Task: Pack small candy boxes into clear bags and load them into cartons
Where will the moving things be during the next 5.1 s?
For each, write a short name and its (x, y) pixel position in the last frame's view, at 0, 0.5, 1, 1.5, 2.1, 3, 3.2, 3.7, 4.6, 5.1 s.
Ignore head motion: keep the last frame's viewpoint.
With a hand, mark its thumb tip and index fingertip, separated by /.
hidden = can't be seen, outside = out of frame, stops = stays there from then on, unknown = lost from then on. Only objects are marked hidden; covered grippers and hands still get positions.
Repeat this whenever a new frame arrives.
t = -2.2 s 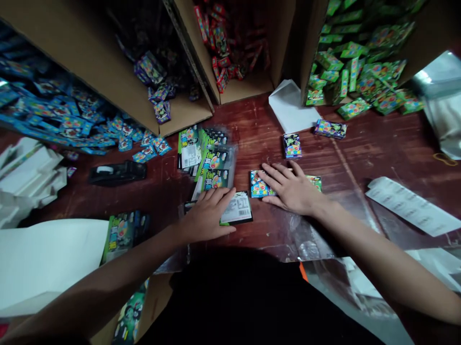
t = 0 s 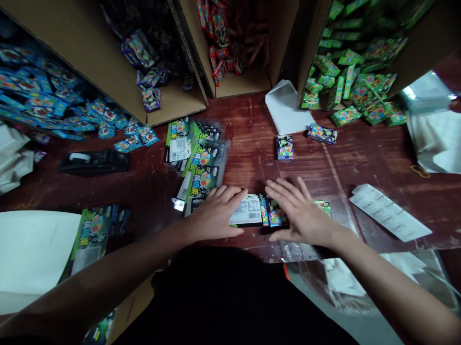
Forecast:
clear bag with green and black print: (230, 210) (240, 209) (247, 212) (244, 216) (248, 216) (254, 218) (262, 212) (269, 230) (290, 224) (301, 225)
red candy box: hidden (289, 211) (282, 215) (280, 214) (280, 215) hidden hidden hidden hidden hidden
green candy box: (323, 209) (311, 213) (301, 216) (303, 217) (298, 220) (289, 216) (290, 198) hidden hidden hidden
left hand: (242, 228)/(250, 193) (249, 229)/(255, 191) (256, 232)/(264, 195) (255, 233)/(261, 196) (263, 235)/(265, 196) (266, 237)/(271, 197) (279, 228)/(269, 183) (262, 198)/(264, 190) (276, 191)/(273, 191) (283, 204)/(282, 197)
right hand: (273, 237)/(268, 190) (288, 238)/(278, 189) (291, 230)/(280, 201) (291, 231)/(283, 202) (291, 242)/(288, 197) (291, 235)/(282, 202) (288, 227)/(295, 185) (284, 210)/(282, 194) (291, 197)/(288, 197) (304, 205)/(298, 204)

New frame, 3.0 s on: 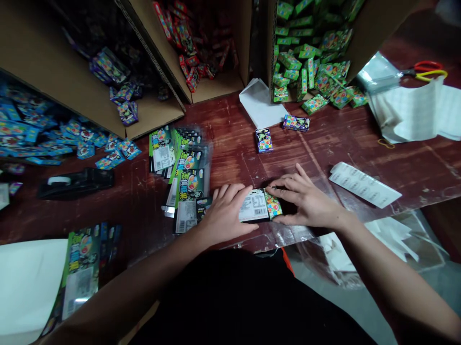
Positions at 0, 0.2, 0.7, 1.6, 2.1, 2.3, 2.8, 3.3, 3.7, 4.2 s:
clear bag with green and black print: (235, 208) (241, 200) (251, 222) (255, 216) (261, 218) (263, 220) (264, 219) (256, 217) (254, 215) (254, 211)
green candy box: (273, 203) (271, 186) hidden hidden hidden hidden hidden hidden hidden hidden
white sticker label strip: (364, 186) (364, 186) (364, 186) (364, 186) (364, 186) (364, 186) (364, 186) (320, 167) (303, 163) (302, 156)
left hand: (256, 227)/(254, 189) (266, 216)/(250, 176) (246, 190)/(247, 183) (257, 181)/(254, 182) (264, 192)/(264, 187) (267, 192)/(266, 187) (269, 190)/(267, 188) (282, 178)/(287, 171) (292, 177)/(298, 169) (280, 170)/(286, 159)
right hand: (277, 220)/(264, 191) (272, 213)/(272, 173) (268, 198)/(264, 184) (270, 184)/(269, 185) (283, 190)/(279, 190) (286, 194)/(282, 190) (301, 202)/(296, 185) (334, 170)/(333, 171) (306, 154)/(305, 151) (320, 150)/(318, 154)

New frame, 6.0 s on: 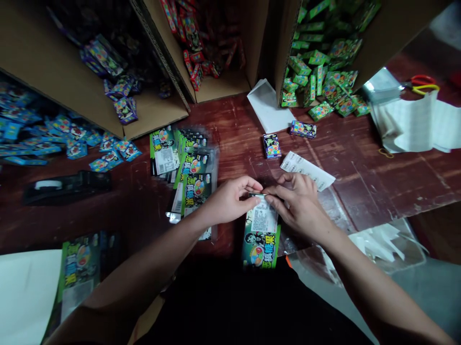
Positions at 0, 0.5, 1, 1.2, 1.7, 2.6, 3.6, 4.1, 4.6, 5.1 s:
clear bag with green and black print: (261, 233) (247, 181) (236, 234) (234, 240) (231, 241) (233, 248) (222, 265) (73, 285) (56, 303) (56, 303)
clear bag with green and black print: (197, 190) (197, 190) (197, 190) (197, 190) (197, 190) (197, 190) (197, 190) (197, 190) (199, 212) (190, 224)
left hand: (263, 203)/(264, 192) (219, 199)/(205, 179) (233, 226)/(222, 191) (230, 230)/(227, 204) (222, 209)/(225, 201) (230, 224)/(227, 219) (209, 234)/(211, 223) (90, 302)/(56, 291) (202, 204)/(183, 186) (189, 200)/(191, 189)
right hand: (269, 199)/(263, 192) (281, 187)/(325, 163) (245, 215)/(276, 188) (249, 217)/(284, 189) (249, 214)/(282, 181) (257, 209)/(267, 168) (227, 226)/(210, 207) (58, 246)/(51, 238) (194, 176)/(195, 175) (194, 190)/(193, 178)

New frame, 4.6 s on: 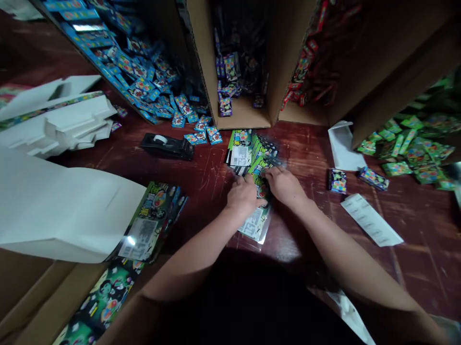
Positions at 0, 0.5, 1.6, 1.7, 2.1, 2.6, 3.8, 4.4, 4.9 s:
clear bag with green and black print: (258, 205) (266, 211) (272, 230) (274, 224) (266, 199) (265, 177) stops
blue candy box: hidden hidden hidden hidden hidden hidden (309, 210) (305, 199) (305, 199)
left hand: (264, 200)/(254, 177) (277, 191)/(277, 183) (287, 241)/(286, 222) (285, 227)/(280, 211) (260, 183)/(256, 181) (218, 134)/(204, 124) (324, 230)/(343, 196) (322, 116)/(338, 87) (332, 75)/(347, 48)
right hand: (267, 173)/(265, 173) (285, 185)/(282, 175) (300, 220)/(289, 213) (302, 204)/(295, 188) (273, 185)/(271, 189) (225, 116)/(225, 97) (360, 203)/(354, 191) (367, 143)/(387, 115) (356, 139)/(362, 123)

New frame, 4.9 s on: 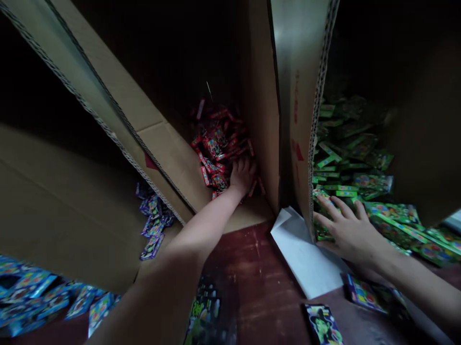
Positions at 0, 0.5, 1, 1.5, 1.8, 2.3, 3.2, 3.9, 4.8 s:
bunch of red candy boxes: hidden (255, 180) (272, 209) (285, 276) (279, 283) (297, 297) stops
bunch of green candy boxes: hidden (334, 213) outside outside outside outside stops
left hand: (255, 179)/(253, 160) (254, 177)/(259, 166) (277, 214)/(272, 192) (290, 303)/(279, 242) (271, 293)/(265, 253) unknown
right hand: (321, 236)/(311, 215) (342, 232)/(330, 215) outside outside outside unknown

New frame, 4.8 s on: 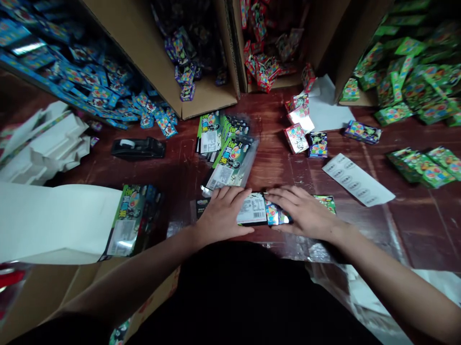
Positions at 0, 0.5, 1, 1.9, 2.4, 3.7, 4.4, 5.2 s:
clear bag with green and black print: (234, 209) (245, 208) (246, 208) (248, 209) (256, 211) (270, 191) (268, 214) (270, 216)
red candy box: (306, 210) (296, 212) (299, 207) (295, 212) (293, 215) hidden hidden hidden
green candy box: (326, 204) (322, 207) (318, 210) (316, 218) (306, 217) (304, 177) hidden hidden
left hand: (251, 229)/(252, 189) (263, 231)/(264, 191) (264, 231)/(265, 191) (270, 231)/(270, 192) (277, 236)/(277, 196) (295, 211)/(276, 169) (272, 173)/(272, 172) (278, 176)/(275, 178)
right hand: (273, 227)/(263, 196) (289, 226)/(278, 198) (307, 224)/(296, 194) (297, 235)/(292, 201) (315, 237)/(308, 200) (302, 204)/(313, 166) (296, 193)/(298, 183) (297, 181)/(296, 186)

